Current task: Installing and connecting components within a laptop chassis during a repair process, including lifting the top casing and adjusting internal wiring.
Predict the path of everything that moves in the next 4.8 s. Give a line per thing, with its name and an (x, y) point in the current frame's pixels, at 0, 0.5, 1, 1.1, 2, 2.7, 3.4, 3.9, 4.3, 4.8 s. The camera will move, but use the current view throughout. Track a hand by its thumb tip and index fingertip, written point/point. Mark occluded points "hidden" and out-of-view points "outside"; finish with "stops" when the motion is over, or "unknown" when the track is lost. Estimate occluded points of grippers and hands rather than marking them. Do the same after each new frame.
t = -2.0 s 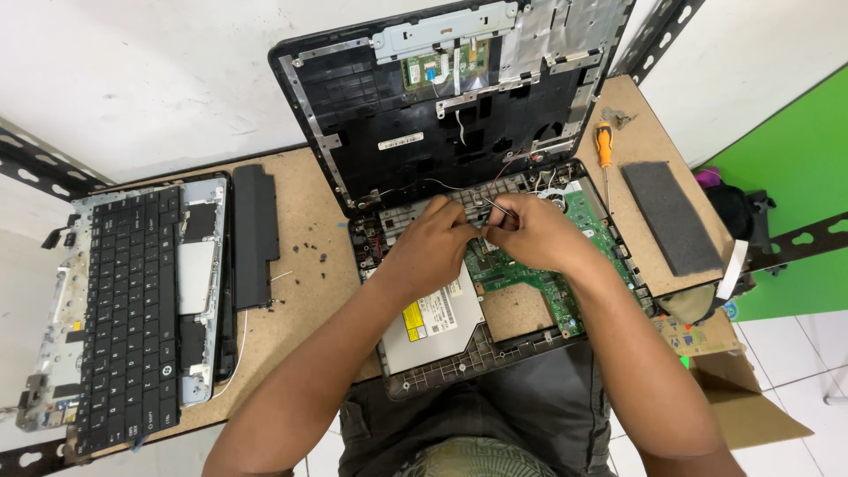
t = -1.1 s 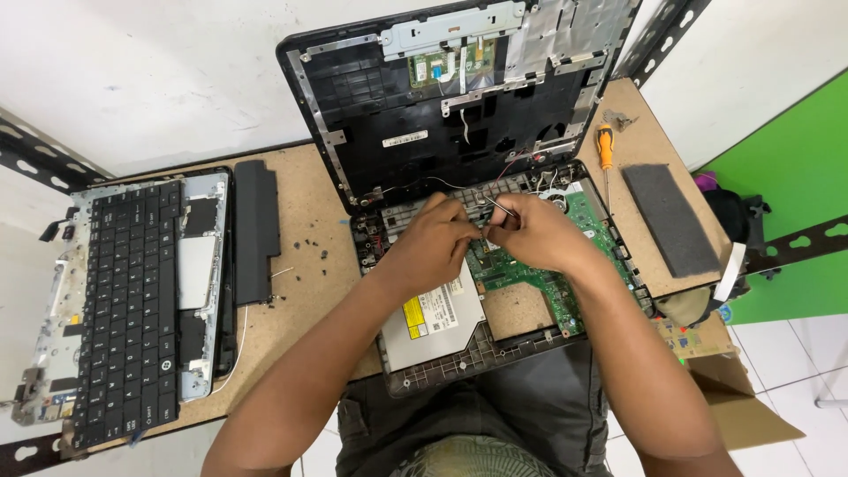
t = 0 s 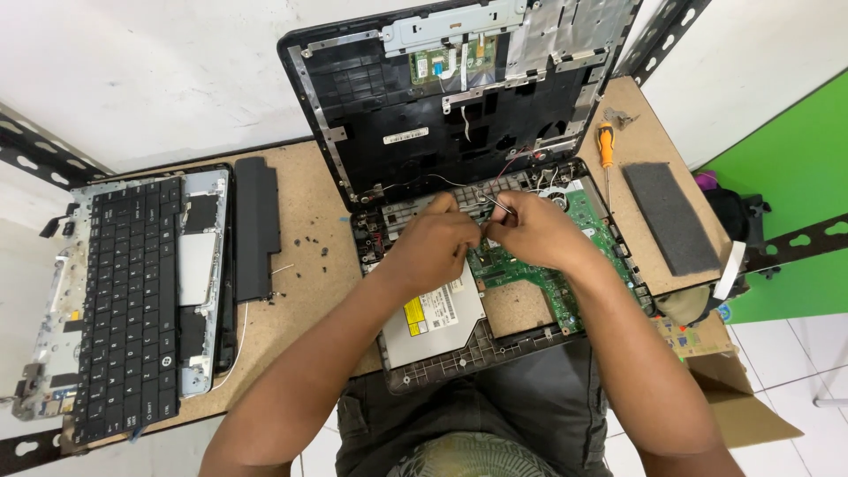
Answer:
left hand: (468, 240)/(474, 250) (472, 244)/(478, 250) (471, 243)/(477, 251) (471, 241)/(475, 252) (474, 237)/(476, 233) (467, 245)/(480, 242) (475, 236)/(472, 242) (476, 237)/(474, 237) (479, 235)/(478, 239) (474, 239)/(484, 239)

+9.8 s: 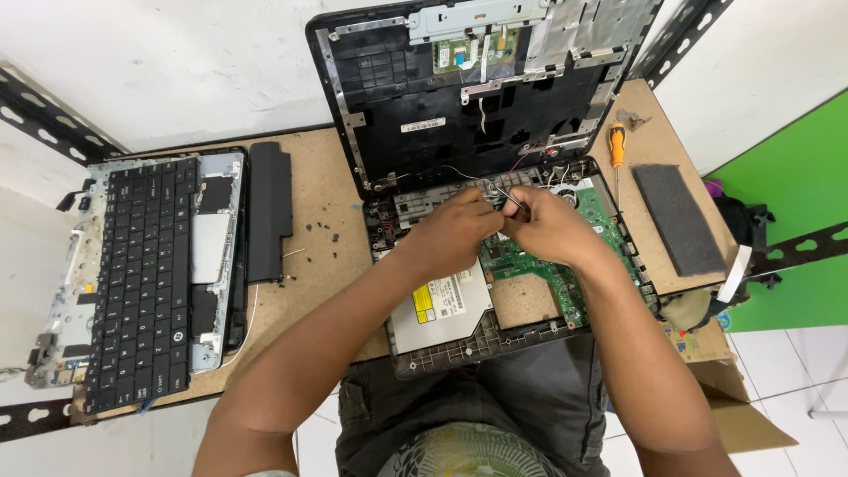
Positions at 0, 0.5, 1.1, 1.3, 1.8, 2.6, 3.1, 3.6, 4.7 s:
left hand: (487, 232)/(495, 234) (489, 233)/(494, 235) (490, 231)/(488, 239) (491, 231)/(488, 236) (487, 233)/(490, 239) (483, 236)/(473, 247) stops

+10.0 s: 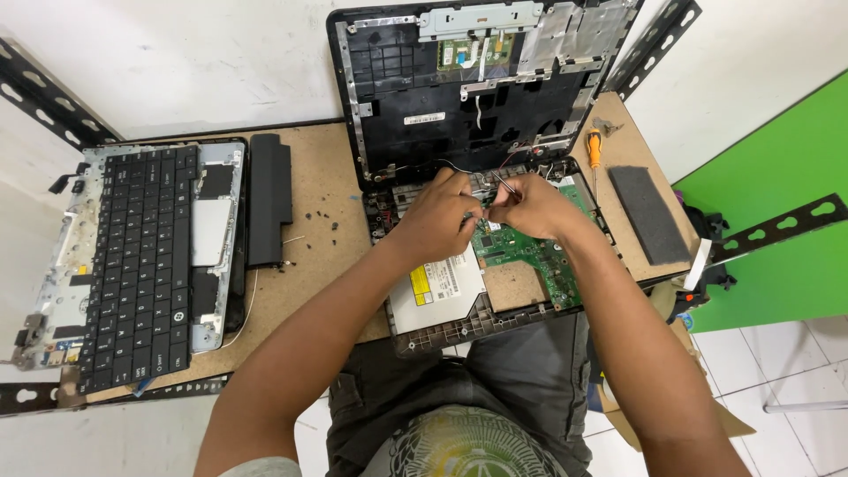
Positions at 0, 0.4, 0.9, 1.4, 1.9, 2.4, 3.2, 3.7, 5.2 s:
thin black and white antenna wires: (504, 187) (502, 188) (500, 188) (501, 189) (502, 189) (502, 189) (501, 188) (502, 190) (546, 180)
left hand: (471, 221)/(472, 223) (471, 221)/(471, 226) (472, 220)/(472, 226) (473, 219)/(471, 226) (472, 219)/(472, 227) (471, 220)/(473, 224) (471, 220)/(473, 225) (472, 222)/(472, 224) (487, 239)/(486, 240)
right hand: (487, 219)/(495, 216) (486, 219)/(494, 215) (487, 220)/(495, 216) (486, 221)/(494, 217) (488, 220)/(493, 218) (489, 221)/(497, 217) (488, 219)/(496, 216) (489, 221)/(496, 216) (518, 193)/(513, 185)

